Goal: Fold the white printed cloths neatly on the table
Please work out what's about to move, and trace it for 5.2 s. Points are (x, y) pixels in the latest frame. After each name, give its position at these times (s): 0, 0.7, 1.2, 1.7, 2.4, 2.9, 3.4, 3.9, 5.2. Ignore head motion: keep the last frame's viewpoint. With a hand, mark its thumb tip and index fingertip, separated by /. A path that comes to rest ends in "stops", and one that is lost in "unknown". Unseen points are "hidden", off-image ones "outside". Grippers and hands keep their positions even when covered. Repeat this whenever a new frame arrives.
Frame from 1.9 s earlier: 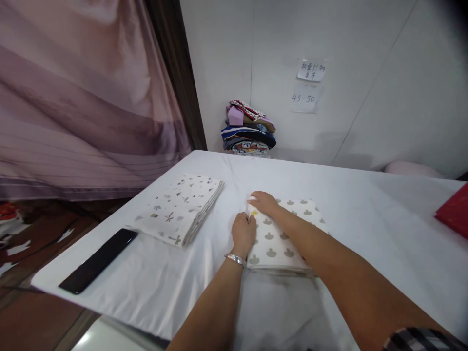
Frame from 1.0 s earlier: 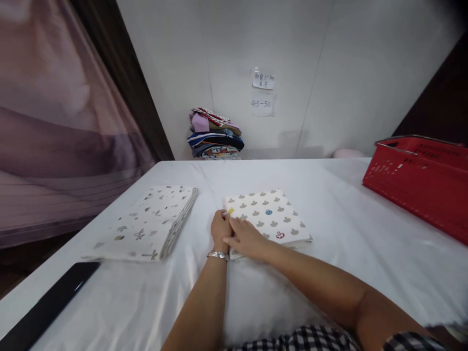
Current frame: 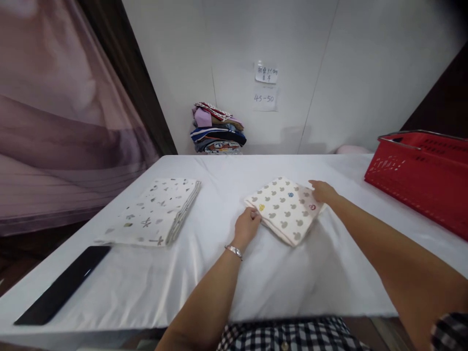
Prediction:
stack of folded white mushroom-print cloths: (284, 208) (288, 205) (286, 203) (288, 203) (290, 203) (285, 204) (285, 205) (300, 209) (309, 209)
left hand: (255, 215)/(254, 211) (248, 203)/(250, 193) (243, 202)/(249, 195) (248, 204)/(258, 199) (261, 205)/(267, 200) (275, 213)/(277, 207) (288, 245)/(287, 225) (297, 250)/(300, 229) (293, 239)/(309, 219)

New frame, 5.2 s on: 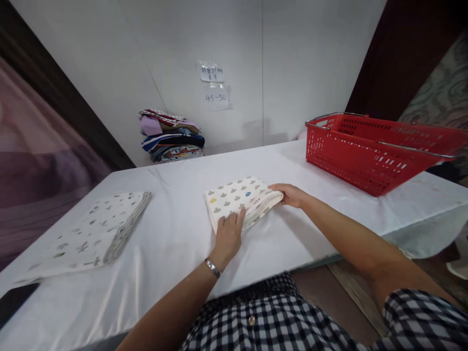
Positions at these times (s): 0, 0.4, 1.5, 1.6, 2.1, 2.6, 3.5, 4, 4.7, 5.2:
stack of folded white mushroom-print cloths: (241, 200) (246, 200) (246, 208) (246, 207) (243, 203) stops
left hand: (232, 229)/(244, 208) (220, 219)/(232, 189) (220, 192)/(211, 188) (220, 190)/(209, 184) (207, 198)/(207, 202) (215, 205)/(211, 209) (213, 203)/(210, 205) (216, 203)/(216, 202) (216, 202)/(212, 204) (214, 203)/(211, 201)
right hand: (272, 189)/(268, 188) (281, 209)/(271, 192) (258, 189)/(264, 182) (257, 186)/(262, 178) (255, 190)/(256, 182) (233, 216)/(228, 213) (230, 226)/(223, 221) stops

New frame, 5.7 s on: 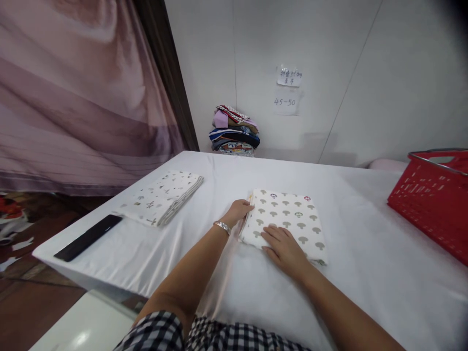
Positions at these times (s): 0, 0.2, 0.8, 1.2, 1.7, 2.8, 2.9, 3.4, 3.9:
left hand: (255, 206)/(252, 209) (253, 209)/(251, 207) (248, 220)/(251, 218) (247, 219)/(248, 214) (249, 216)/(248, 216) (255, 196)/(253, 198) (256, 194)/(254, 194) (267, 208)/(265, 198) (253, 201)/(253, 195)
right hand: (266, 246)/(260, 235) (266, 248)/(258, 237) (263, 254)/(254, 243) (261, 258)/(252, 243) (261, 258)/(252, 244) (259, 262)/(249, 250) (259, 263)/(249, 249) (257, 263)/(248, 247) (321, 235)/(323, 225)

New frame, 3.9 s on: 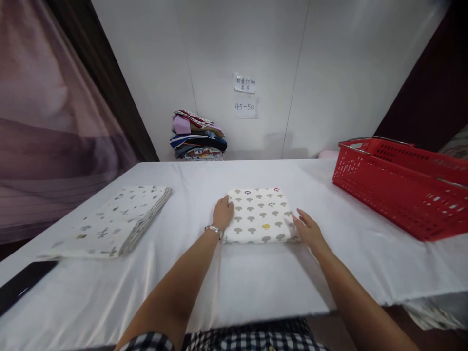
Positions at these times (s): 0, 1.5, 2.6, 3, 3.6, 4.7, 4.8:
left hand: (230, 203)/(230, 197) (241, 221)/(249, 220) (241, 225)/(250, 222) (241, 222)/(248, 223) (247, 227)/(252, 229) stops
right hand: (293, 218)/(293, 210) (262, 235)/(262, 238) (264, 234)/(262, 240) (264, 234)/(261, 236) (266, 234)/(260, 231) (264, 234)/(263, 236) (264, 234)/(263, 236)

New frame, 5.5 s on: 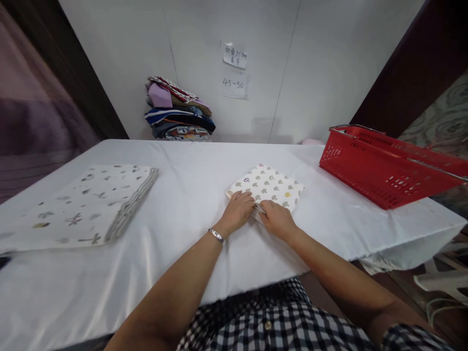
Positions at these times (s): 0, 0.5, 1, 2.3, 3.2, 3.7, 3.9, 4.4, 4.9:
left hand: (252, 206)/(256, 209) (252, 205)/(256, 209) (239, 199)/(247, 195) (240, 197)/(244, 197) (235, 197)/(239, 199) (235, 197)/(238, 199) (235, 197)/(238, 199) (234, 197)/(238, 198) (233, 196)/(240, 193)
right hand: (262, 213)/(261, 209) (261, 211)/(262, 211) (262, 211)/(261, 212) (263, 209)/(260, 212) (249, 202)/(247, 202) (246, 198)/(244, 201) stops

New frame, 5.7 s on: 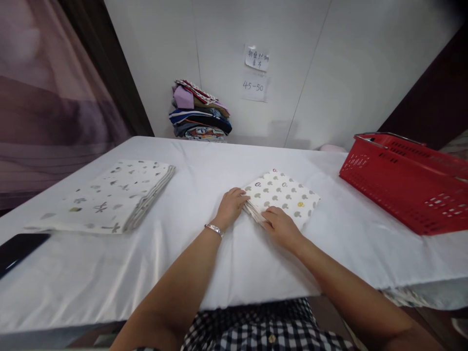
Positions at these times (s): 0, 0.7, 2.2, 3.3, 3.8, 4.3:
left hand: (245, 201)/(251, 199) (247, 194)/(248, 195) (250, 210)/(245, 200) (273, 216)/(274, 218) stops
right hand: (266, 222)/(262, 223) (308, 222)/(309, 210) (310, 221)/(310, 210) (290, 221)/(284, 216) stops

